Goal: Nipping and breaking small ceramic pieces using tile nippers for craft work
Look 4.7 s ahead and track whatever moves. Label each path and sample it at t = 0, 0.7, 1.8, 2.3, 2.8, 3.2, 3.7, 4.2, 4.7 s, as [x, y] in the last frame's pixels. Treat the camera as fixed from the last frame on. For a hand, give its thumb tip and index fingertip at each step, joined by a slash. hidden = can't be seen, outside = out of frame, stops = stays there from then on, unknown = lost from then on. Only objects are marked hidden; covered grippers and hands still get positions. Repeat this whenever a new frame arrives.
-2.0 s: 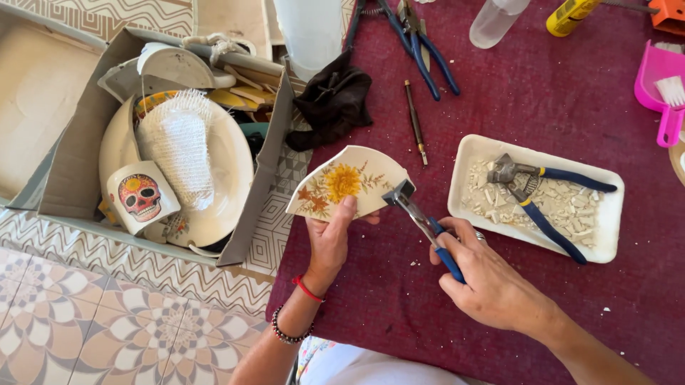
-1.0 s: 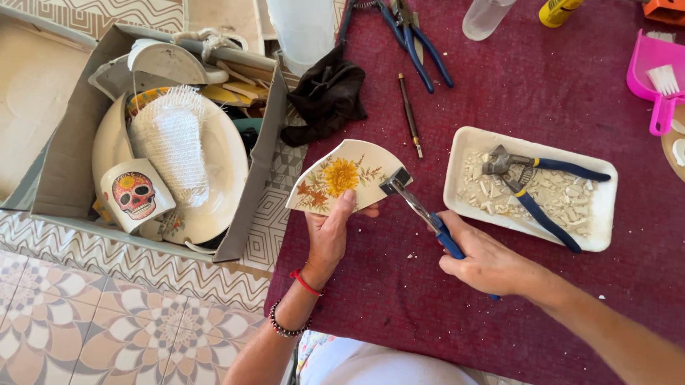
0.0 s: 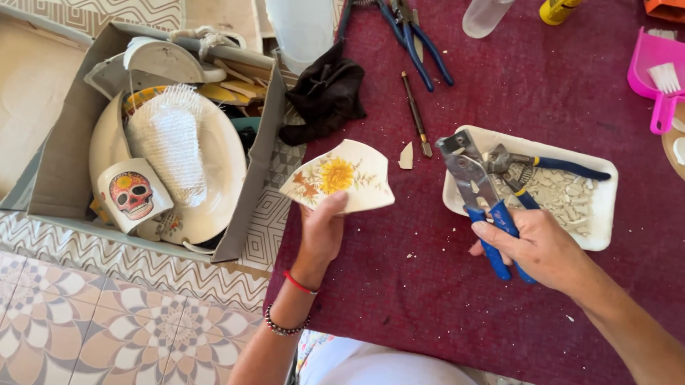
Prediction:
sunflower-patterned plate fragment: [338, 179] [392, 221] [346, 189] [347, 193] [347, 193] [350, 194] [340, 178] [344, 158] [361, 158]
blue-handled tile cutting pliers: [484, 201] [426, 144] [476, 189] [437, 233] [434, 231] [432, 236] [444, 215] [495, 158] [494, 100]
left hand: [346, 195]/[333, 163] [390, 233]/[396, 210] [352, 202]/[350, 177] [352, 204]/[346, 181] [354, 206]/[351, 183] [356, 204]/[355, 183] [351, 185]/[354, 183] [338, 166]/[334, 160] [345, 161]/[348, 142]
right hand: [476, 229]/[476, 255] [415, 181]/[402, 165] [487, 256]/[471, 196] [469, 282]/[445, 219] [461, 276]/[432, 220] [458, 287]/[437, 250] [460, 265]/[440, 240] [513, 197]/[511, 146] [501, 132]/[501, 99]

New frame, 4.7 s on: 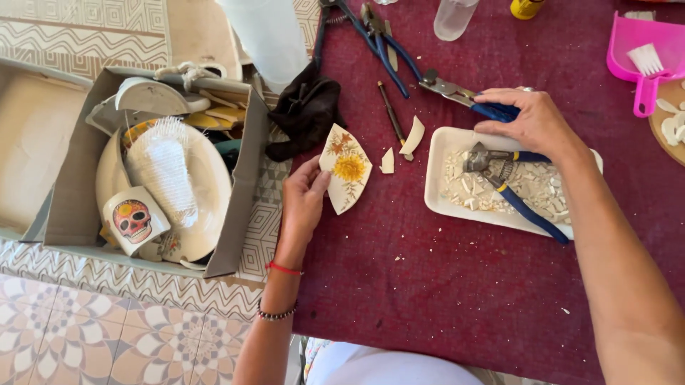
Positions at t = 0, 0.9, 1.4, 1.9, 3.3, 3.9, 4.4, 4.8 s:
sunflower-patterned plate fragment: [346, 168] [172, 173] [169, 180] stops
tile nippers with navy and yellow handles: [511, 173] [511, 173] [511, 173] [511, 173] [511, 173] [473, 184] [504, 178] [521, 178]
white tray of ceramic chips: [513, 183] [513, 183] [513, 183] [520, 184] [467, 199] stops
small white ceramic shard: [387, 161] [387, 161] [387, 161] [386, 158] [405, 151] [396, 147] [413, 161] [412, 162]
left hand: [329, 173]/[330, 154] [119, 258]/[22, 258] [357, 184]/[362, 169] [386, 167]/[384, 147] [388, 142]/[398, 152] [388, 147]/[404, 146] [408, 164]/[409, 156] [417, 170]/[410, 161]
right hand: [477, 132]/[474, 100] [185, 176]/[173, 143] [438, 153]/[442, 147] [442, 208]/[440, 210] [489, 252]/[498, 173] [512, 213]/[523, 169] [526, 209]/[542, 164] [525, 210]/[544, 182]

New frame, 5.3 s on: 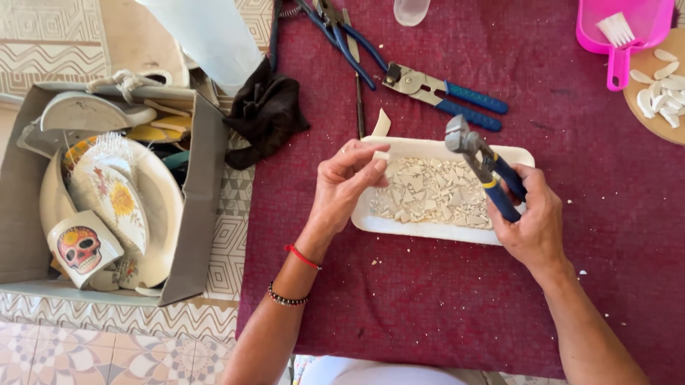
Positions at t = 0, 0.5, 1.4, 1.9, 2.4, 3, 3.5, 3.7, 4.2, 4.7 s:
tile nippers with navy and yellow handles: [489, 171] [462, 184] [450, 190] stops
small white ceramic shard: [381, 157] [375, 158] [393, 166] [394, 167] [395, 165] [398, 167] [397, 168] [397, 167] [392, 165] [398, 166]
left hand: [383, 165]/[387, 145] [378, 165]/[381, 153] [393, 176]/[386, 156] [393, 173]/[391, 161] [393, 173]/[391, 160] [394, 175]/[394, 164] [393, 175]/[393, 165] [393, 176]/[393, 165] [389, 172]/[387, 156] [393, 175]/[393, 164]
right hand: [494, 199]/[510, 172] [480, 206]/[488, 174] [469, 215]/[474, 180] [473, 205]/[481, 198] [462, 215]/[477, 188] [468, 213]/[481, 193] [465, 214]/[481, 199] [470, 205]/[483, 200] [470, 221]/[483, 185] [474, 221]/[483, 186]

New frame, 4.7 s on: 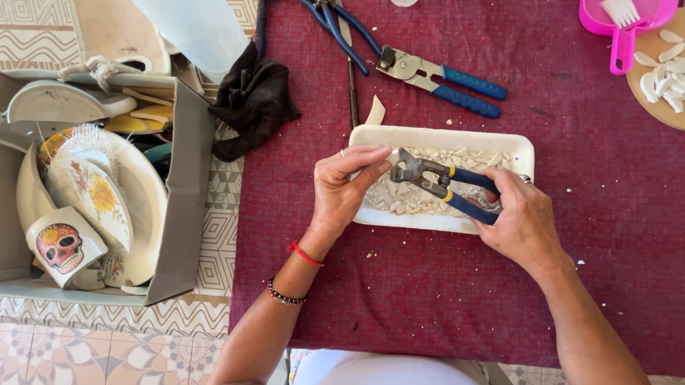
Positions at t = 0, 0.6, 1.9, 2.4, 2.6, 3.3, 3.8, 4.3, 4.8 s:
small white ceramic shard: [393, 156] [393, 159] [382, 151] [380, 149] [380, 149] [381, 152] [378, 149] stops
left hand: [388, 166]/[388, 154] [389, 167]/[388, 155] [384, 164]/[369, 122] [369, 153]/[371, 127] [366, 153]/[371, 126] [382, 159]/[373, 134] [376, 156]/[371, 130] [379, 162]/[373, 131] [379, 158]/[369, 146]

